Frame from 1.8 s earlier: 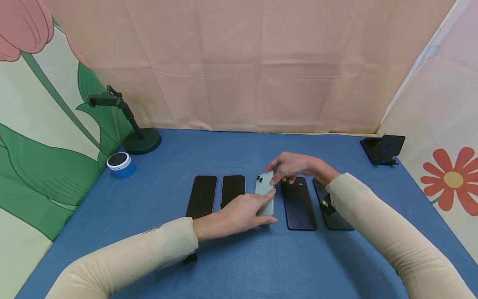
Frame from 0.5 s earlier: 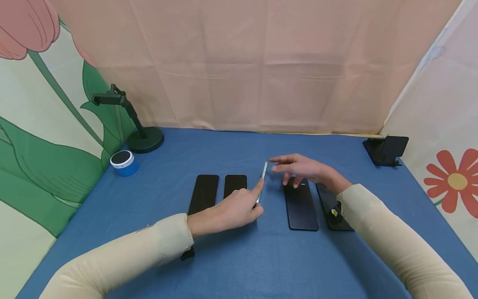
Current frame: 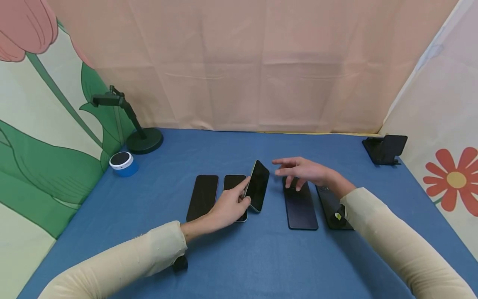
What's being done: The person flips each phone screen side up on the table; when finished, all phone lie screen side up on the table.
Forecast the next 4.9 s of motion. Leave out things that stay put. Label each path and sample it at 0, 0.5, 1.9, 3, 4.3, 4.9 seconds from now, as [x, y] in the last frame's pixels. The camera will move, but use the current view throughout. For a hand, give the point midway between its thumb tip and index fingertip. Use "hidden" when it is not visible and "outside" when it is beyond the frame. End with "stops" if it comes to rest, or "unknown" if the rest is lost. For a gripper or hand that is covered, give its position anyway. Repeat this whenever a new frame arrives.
light blue phone: [257, 186] [257, 183] [266, 188] [265, 194] stops
left hand: [247, 185] [245, 183] [254, 191] [255, 199] [255, 208] [255, 208]
right hand: [271, 167] [270, 171] [266, 175] [265, 180] stops

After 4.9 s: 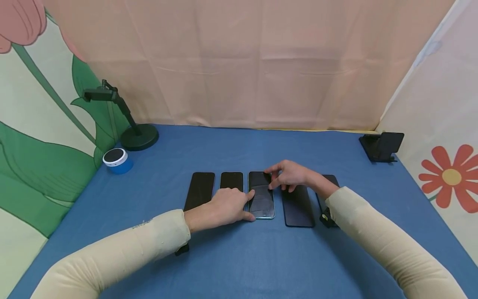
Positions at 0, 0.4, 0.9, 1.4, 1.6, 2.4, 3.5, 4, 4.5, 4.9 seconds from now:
left hand: [252, 206] [253, 206] [285, 209] [286, 210] [285, 210] [285, 210] [286, 210] [305, 207] [309, 207] [306, 204]
right hand: [263, 179] [270, 177] [298, 176] [296, 175] stops

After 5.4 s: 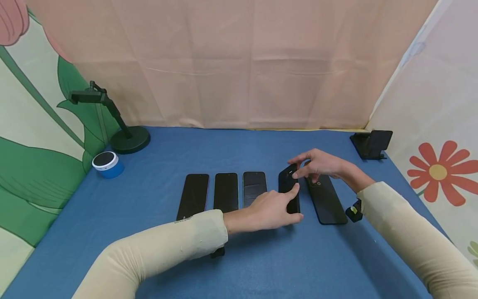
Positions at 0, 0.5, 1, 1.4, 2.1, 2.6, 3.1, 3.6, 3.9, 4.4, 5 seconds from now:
large dark navy phone: [289, 192] [286, 189] [280, 189] [282, 186] [290, 185] [289, 192] [288, 194] stops
left hand: [298, 201] [287, 196] [272, 187] [270, 185] [278, 187] [277, 196] [277, 197] [277, 198] [277, 197] [276, 201] [277, 206]
right hand: [287, 170] [283, 164] [291, 166] [289, 173] [292, 169] [288, 176] stops

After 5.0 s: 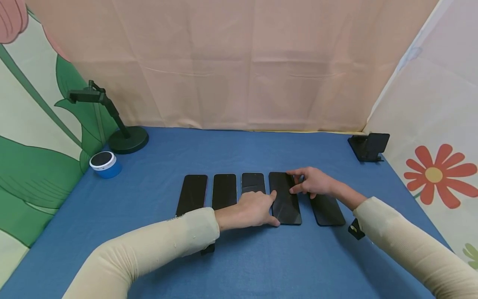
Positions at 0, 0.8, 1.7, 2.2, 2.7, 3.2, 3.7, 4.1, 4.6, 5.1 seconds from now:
left hand: [275, 207] [276, 207] [313, 207] [318, 210] [318, 210] [317, 210] [318, 210] [319, 210] [319, 209] [331, 200]
right hand: [285, 181] [284, 180] [317, 173] [317, 172] [316, 172] [316, 172] [318, 175] [318, 176] [317, 173] [312, 171]

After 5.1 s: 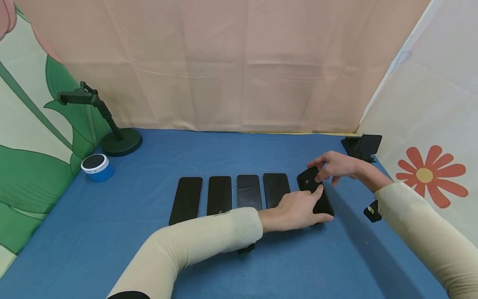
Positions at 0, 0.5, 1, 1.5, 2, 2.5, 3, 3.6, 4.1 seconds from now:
black phone: [316, 194] [315, 194] [313, 191] [308, 188] [309, 183] [317, 186] [314, 194] [313, 197] [311, 200]
left hand: [326, 201] [327, 200] [321, 197] [303, 185] [299, 184] [305, 185] [302, 195] [302, 197] [305, 204]
right hand: [307, 173] [307, 172] [305, 168] [310, 159] [315, 168] [315, 170] [308, 178] stops

